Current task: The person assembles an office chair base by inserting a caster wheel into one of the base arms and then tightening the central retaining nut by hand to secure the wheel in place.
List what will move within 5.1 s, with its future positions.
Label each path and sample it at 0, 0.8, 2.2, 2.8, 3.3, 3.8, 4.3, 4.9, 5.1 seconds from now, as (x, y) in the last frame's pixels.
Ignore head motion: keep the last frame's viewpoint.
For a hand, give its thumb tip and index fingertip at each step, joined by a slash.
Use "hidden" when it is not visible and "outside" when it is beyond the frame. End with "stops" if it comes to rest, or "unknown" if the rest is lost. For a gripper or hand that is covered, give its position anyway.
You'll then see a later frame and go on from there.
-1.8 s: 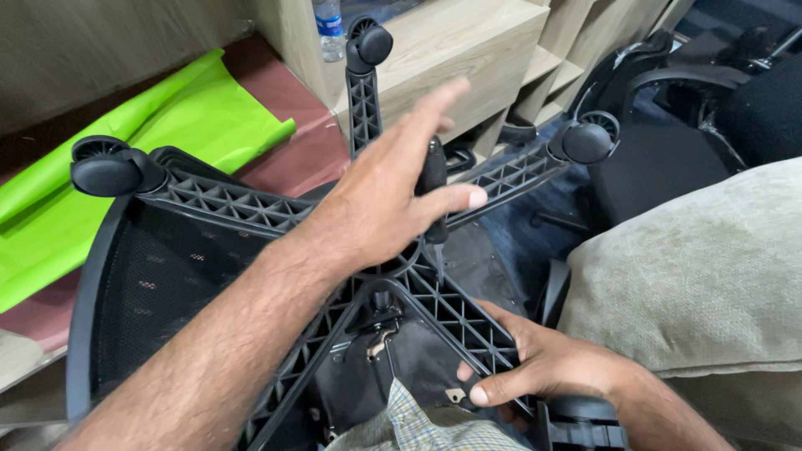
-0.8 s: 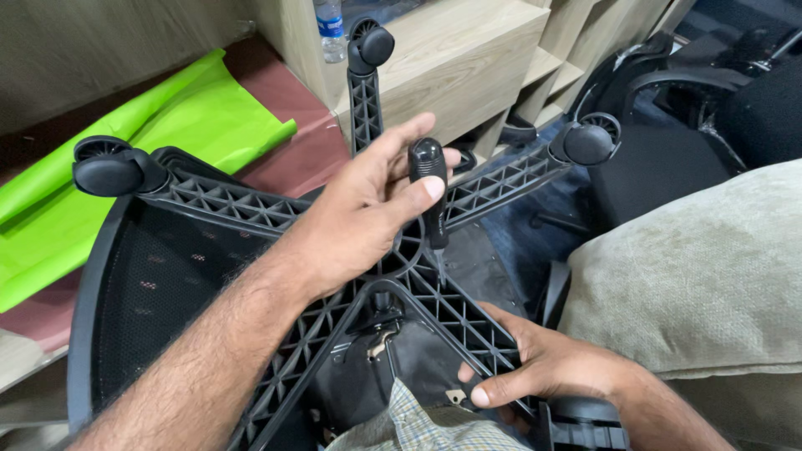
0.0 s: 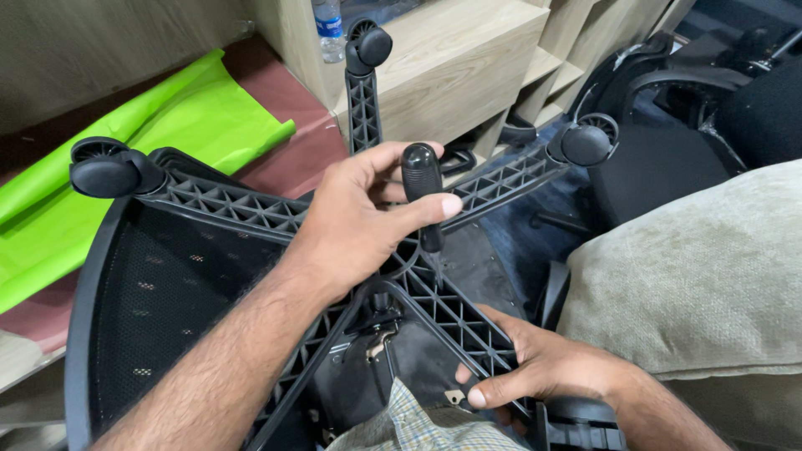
black-handled screwdriver: (426, 205) (418, 210) (403, 231) (398, 227) (394, 218) (401, 218) (410, 217) (418, 218) (391, 216)
left hand: (458, 205)/(447, 153) (457, 208)/(434, 177) (423, 238)/(405, 196) (404, 222)/(422, 163) (439, 211)/(400, 194) (419, 209)/(421, 157) (438, 204)/(442, 139) (446, 210)/(414, 193) (447, 180)/(399, 166)
right hand: (475, 401)/(449, 325) (480, 392)/(444, 282) (464, 377)/(448, 281) (463, 379)/(448, 282) (463, 381)/(448, 285) (461, 382)/(441, 282) (462, 382)/(445, 283) (470, 386)/(435, 290) (470, 378)/(441, 287)

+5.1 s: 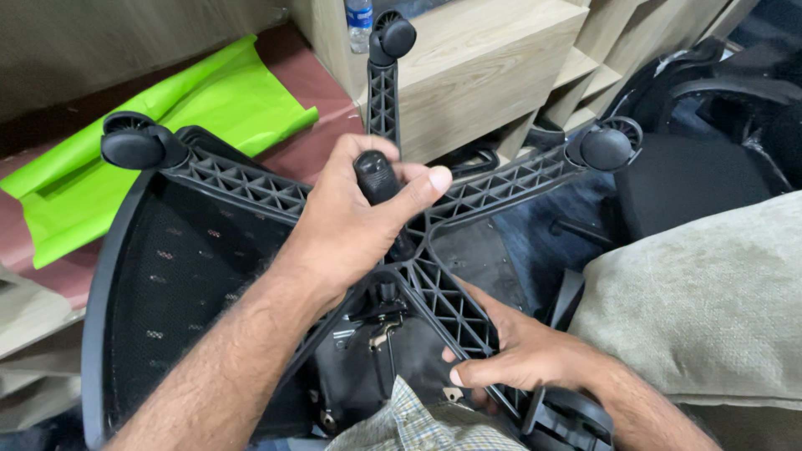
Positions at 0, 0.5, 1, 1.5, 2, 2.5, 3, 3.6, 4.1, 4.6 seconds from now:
black-handled screwdriver: (388, 205) (422, 201) (413, 218) (408, 214) (411, 207) (395, 210) (420, 203) (410, 212) (404, 204) (393, 214)
black mesh office chair with five-arm wheeled base: (395, 254) (412, 244) (400, 254) (382, 259) (375, 257) (391, 250) (407, 248) (411, 251) (399, 244) (387, 253)
left hand: (445, 174)/(403, 157) (442, 189)/(419, 129) (457, 208)/(445, 150) (451, 233)/(428, 182) (437, 219)/(439, 150) (414, 199)/(426, 127) (466, 165)/(448, 158) (461, 194)/(426, 189) (427, 198)/(403, 129) (411, 223)/(423, 170)
right hand: (456, 376)/(441, 282) (480, 369)/(453, 270) (474, 372)/(449, 275) (452, 378)/(435, 285) (434, 382)/(423, 321) (454, 384)/(434, 280) (478, 379)/(447, 273) (486, 374)/(452, 273) (470, 369)/(453, 272) (455, 376)/(442, 287)

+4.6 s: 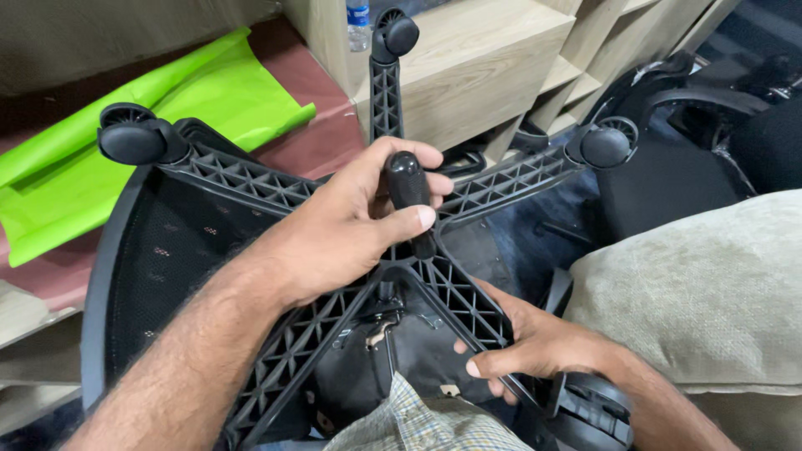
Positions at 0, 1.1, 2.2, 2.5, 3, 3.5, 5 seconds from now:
black-handled screwdriver: (414, 208) (405, 204) (413, 193) (420, 181) (400, 188) (442, 196) (420, 188)
left hand: (434, 216)/(442, 165) (455, 223)/(410, 179) (441, 194)/(441, 121) (466, 179)/(440, 129) (464, 170)/(431, 138) (466, 216)/(456, 138) (472, 209)/(440, 182)

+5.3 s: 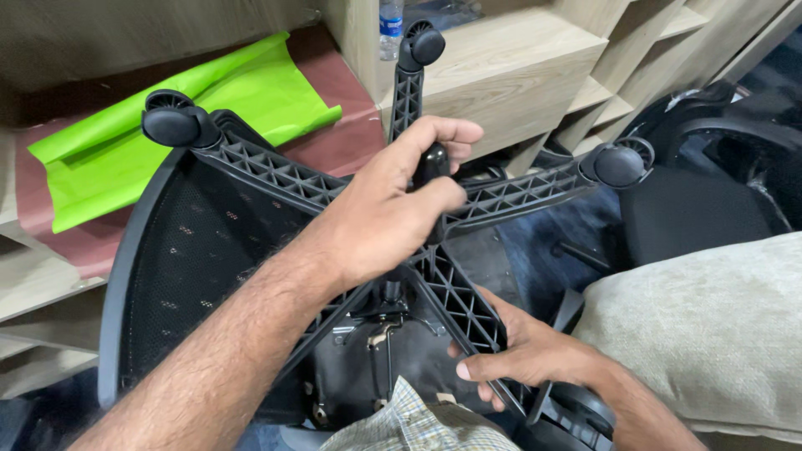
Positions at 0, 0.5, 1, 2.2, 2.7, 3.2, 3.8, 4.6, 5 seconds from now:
black-handled screwdriver: (434, 182) (434, 195) (445, 198) (434, 194) (433, 193) (426, 195) (454, 201) (471, 179) (475, 170)
black mesh office chair with five-arm wheeled base: (406, 257) (419, 243) (424, 244) (405, 251) (397, 255) (402, 255) (427, 245) (441, 241) (433, 242)
left hand: (457, 194)/(476, 132) (466, 192)/(439, 149) (451, 172)/(453, 118) (487, 201)/(453, 182) (453, 208)/(478, 132) (484, 191)/(468, 132) (492, 206)/(461, 154) (492, 181)/(473, 117) (497, 173)/(484, 99)
right hand: (461, 371)/(451, 286) (477, 372)/(448, 279) (485, 362)/(461, 275) (475, 366)/(449, 288) (467, 365)/(452, 313) (467, 365)/(452, 310) (492, 365)/(460, 285) (505, 360)/(469, 273) (496, 360)/(464, 274)

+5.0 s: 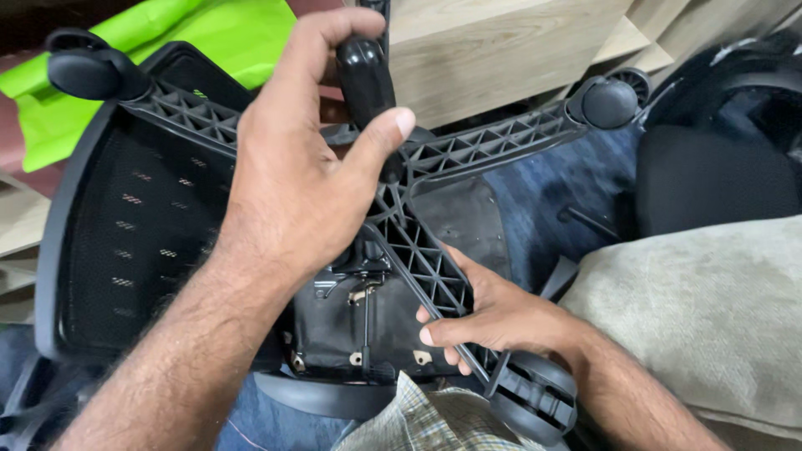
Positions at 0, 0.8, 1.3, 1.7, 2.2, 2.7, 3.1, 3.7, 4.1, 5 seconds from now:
black-handled screwdriver: (376, 115) (375, 138) (360, 111) (358, 137) (355, 129) (366, 145) (384, 143) (397, 157) (401, 149) (380, 132)
black mesh office chair with five-arm wheeled base: (376, 204) (355, 205) (341, 212) (338, 214) (342, 207) (359, 206) (368, 204) (385, 205) (383, 204) (354, 208)
left hand: (410, 122)/(378, 15) (398, 157)/(392, 70) (367, 110)/(397, 73) (392, 134)/(377, 118) (409, 136)/(386, 113) (401, 122)/(405, 89) (408, 148)/(392, 59) (436, 165)/(405, 137) (440, 145)/(415, 46) (408, 144)/(416, 78)
right hand: (426, 338)/(414, 241) (403, 342)/(400, 252) (379, 338)/(383, 296) (379, 344)/(389, 295) (390, 348)/(390, 276) (418, 341)/(404, 264) (438, 326)/(415, 260) (448, 330)/(418, 253) (444, 331)/(419, 267) (423, 335)/(405, 276)

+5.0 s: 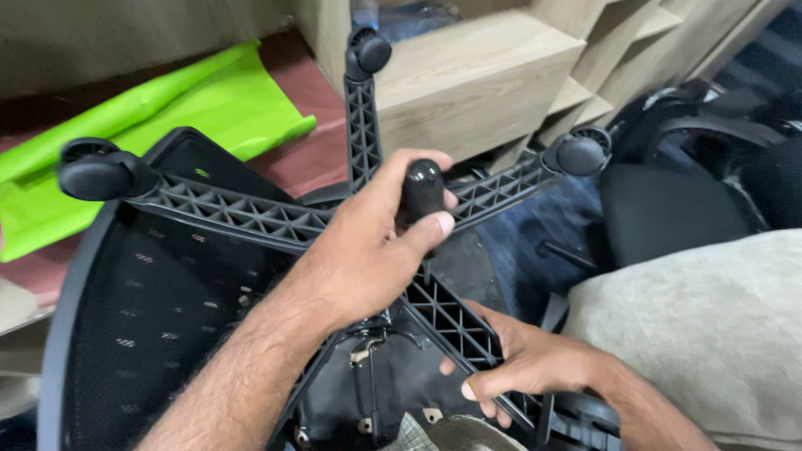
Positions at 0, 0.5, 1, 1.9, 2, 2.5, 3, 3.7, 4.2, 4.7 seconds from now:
black-handled screwdriver: (422, 210) (419, 210) (409, 217) (432, 214) (441, 215) (444, 175) (444, 191) (443, 199) (452, 182) (430, 226)
black mesh office chair with five-arm wheeled base: (381, 273) (375, 269) (367, 280) (401, 276) (403, 268) (405, 253) (406, 258) stops
left hand: (452, 221)/(449, 161) (463, 223)/(451, 156) (451, 226)/(431, 160) (450, 214)/(439, 151) (464, 216)/(445, 144) (482, 160)/(442, 117) (478, 192)/(447, 154) (501, 190)/(448, 160) (491, 182)/(459, 124) (461, 228)/(432, 162)
right hand: (469, 395)/(436, 334) (458, 403)/(435, 352) (458, 410)/(436, 354) (481, 397)/(440, 314) (486, 393)/(445, 305) (491, 385)/(449, 305) (492, 390)/(450, 304) (481, 385)/(455, 306) (490, 391)/(452, 306) (494, 386)/(461, 329)

